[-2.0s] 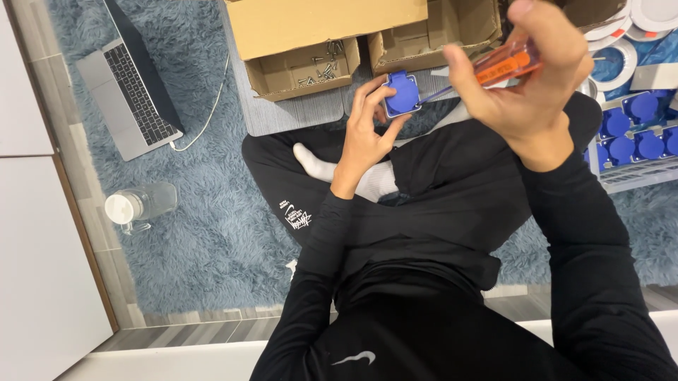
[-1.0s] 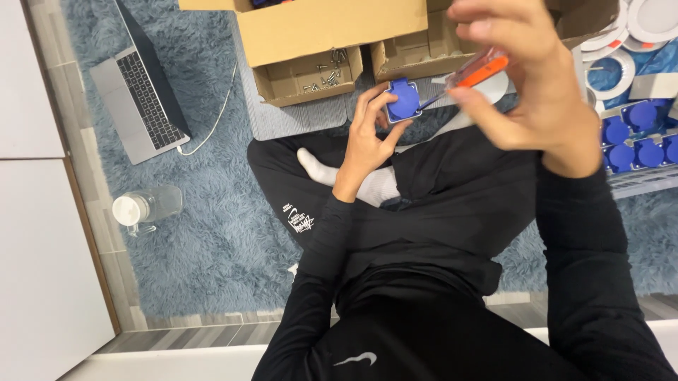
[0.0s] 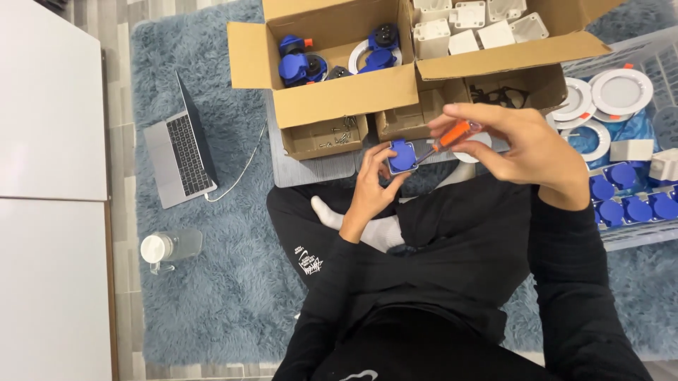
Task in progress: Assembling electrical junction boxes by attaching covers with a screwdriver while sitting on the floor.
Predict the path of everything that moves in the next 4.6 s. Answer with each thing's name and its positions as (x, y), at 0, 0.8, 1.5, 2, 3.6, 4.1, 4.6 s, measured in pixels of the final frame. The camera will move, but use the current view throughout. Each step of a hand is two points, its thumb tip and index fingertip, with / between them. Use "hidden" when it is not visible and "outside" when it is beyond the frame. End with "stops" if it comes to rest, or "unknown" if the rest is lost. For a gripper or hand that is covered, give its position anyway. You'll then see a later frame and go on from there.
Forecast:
junction box with blue socket cover: (402, 158) (404, 157) (402, 157) (402, 156) (405, 162) (415, 167) (403, 223)
orange-handled screwdriver: (446, 141) (461, 143) (463, 146) (454, 141) hidden (529, 235) (550, 260)
left hand: (407, 176)/(394, 154) (409, 179)/(398, 156) (410, 180)/(399, 157) (411, 177)/(397, 154) (415, 174)/(402, 151) (421, 177)/(410, 154) (398, 199)/(386, 186)
right hand: (460, 152)/(446, 104) (471, 156)/(465, 108) (428, 140)/(471, 115) (449, 157)/(461, 120) unknown

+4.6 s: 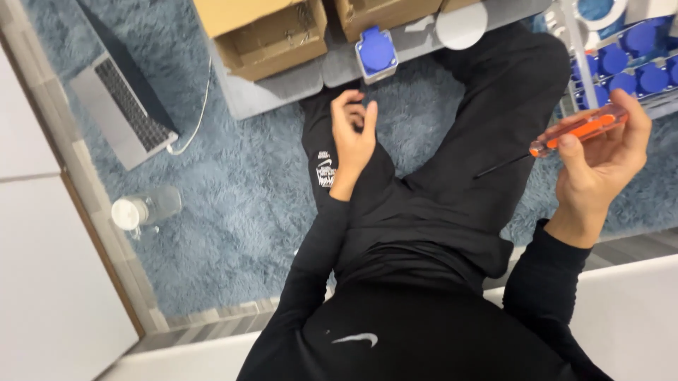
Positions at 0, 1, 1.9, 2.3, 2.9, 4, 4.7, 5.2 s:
orange-handled screwdriver: (549, 143) (499, 153) (472, 141) (402, 95) (358, 92) (410, 88) (411, 62) (398, 40)
small metal screw: hidden hidden hidden hidden hidden (296, 116) (300, 98) (286, 99)
left hand: (374, 108)/(357, 94) (355, 104)/(362, 95) (373, 153)/(373, 128) (397, 165)/(403, 145) (400, 171)/(403, 157) (314, 124)/(296, 107) (306, 104)/(302, 89) (283, 100)/(281, 91)
right hand: (559, 134)/(613, 94) (500, 149)/(530, 98) (514, 121)/(561, 95) (423, 101)/(457, 80) (364, 100)/(380, 77) (452, 80)/(489, 58) (445, 52)/(484, 24) (438, 27)/outside

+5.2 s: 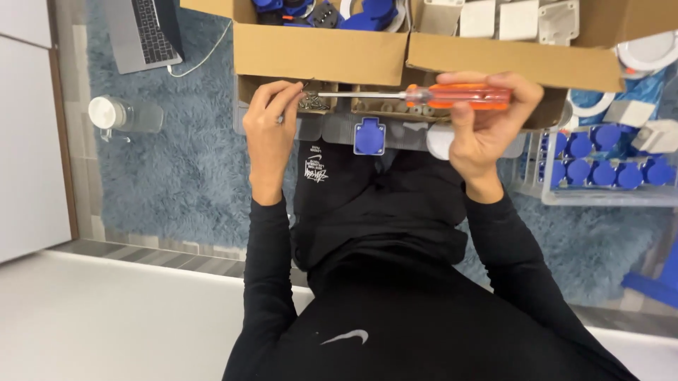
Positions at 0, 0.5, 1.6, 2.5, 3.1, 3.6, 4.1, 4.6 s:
orange-handled screwdriver: (421, 96) (466, 143) (484, 155) (475, 173) (460, 163) (443, 145) (423, 146) (423, 146)
small metal screw: (303, 93) (333, 111) (354, 144) (385, 192) (385, 179) (379, 171) (381, 169) hidden
left hand: (300, 92)/(302, 84) (327, 113)/(321, 106) (353, 149)/(344, 144) (353, 168)/(378, 159) (369, 157)/(378, 134) (375, 154)/(376, 129) stops
right hand: (456, 102)/(490, 78) (514, 155)/(547, 142) (530, 164)/(575, 145) (480, 163)/(556, 148) (454, 156)/(518, 143) (433, 143)/(485, 119) (417, 151)/(444, 116) (392, 142)/(432, 113)

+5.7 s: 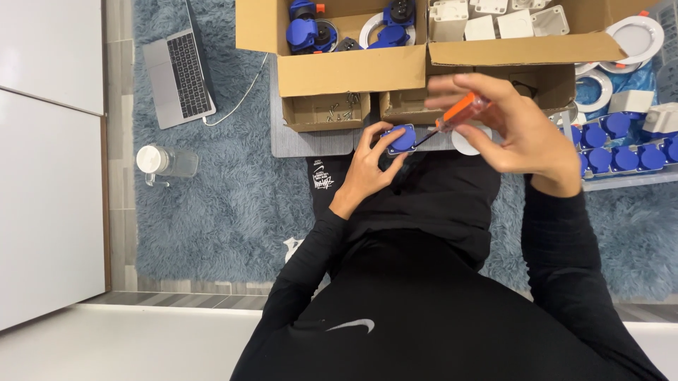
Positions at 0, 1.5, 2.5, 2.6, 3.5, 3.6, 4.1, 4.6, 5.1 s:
right hand: (459, 134)/(456, 80) (437, 125)/(457, 86) (435, 129)/(446, 93) (431, 125)/(447, 92) (445, 140)/(448, 99) (438, 135)/(449, 97) (418, 127)/(446, 92) (437, 137)/(446, 102) (423, 118)/(449, 86)

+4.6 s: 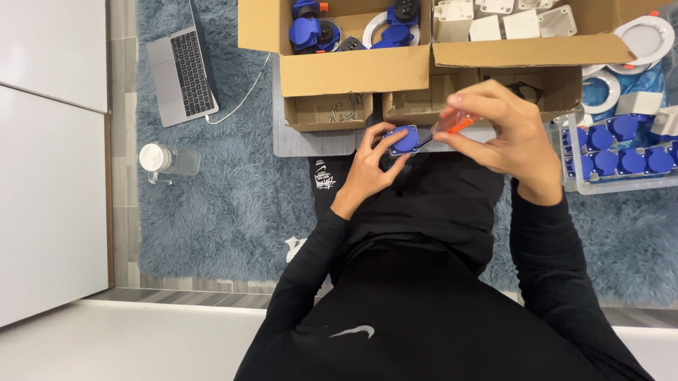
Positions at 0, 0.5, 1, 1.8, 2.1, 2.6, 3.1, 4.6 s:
right hand: (440, 137)/(449, 102) (425, 118)/(453, 85) (446, 141)/(445, 111) (455, 130)/(445, 89) (435, 129)/(444, 92) (438, 132)/(446, 89) (433, 124)/(449, 92) (443, 137)/(443, 93)

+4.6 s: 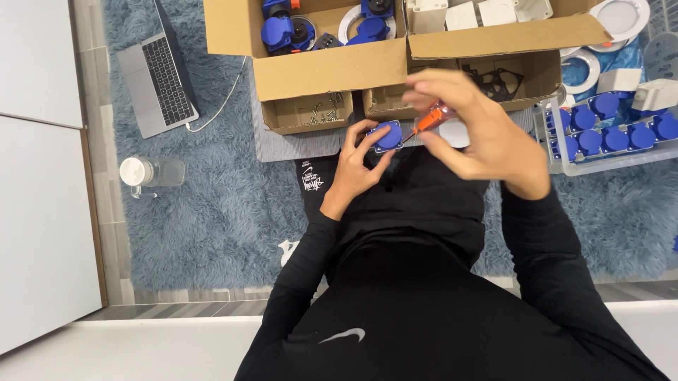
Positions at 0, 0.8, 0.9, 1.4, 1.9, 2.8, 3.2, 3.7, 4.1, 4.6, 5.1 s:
orange-handled screwdriver: (426, 122) (428, 125) (427, 122) (433, 122) (426, 128) (429, 123) (430, 124) (445, 139) (463, 140) (399, 196) (380, 198)
right hand: (423, 131)/(418, 87) (401, 129)/(425, 89) (419, 131)/(425, 87) (412, 122)/(431, 88) (441, 140)/(417, 100) (401, 131)/(423, 89) (422, 139)/(427, 95) (417, 129)/(453, 108) (463, 122)/(483, 109) (399, 202)/(394, 189) (380, 207)/(382, 200)

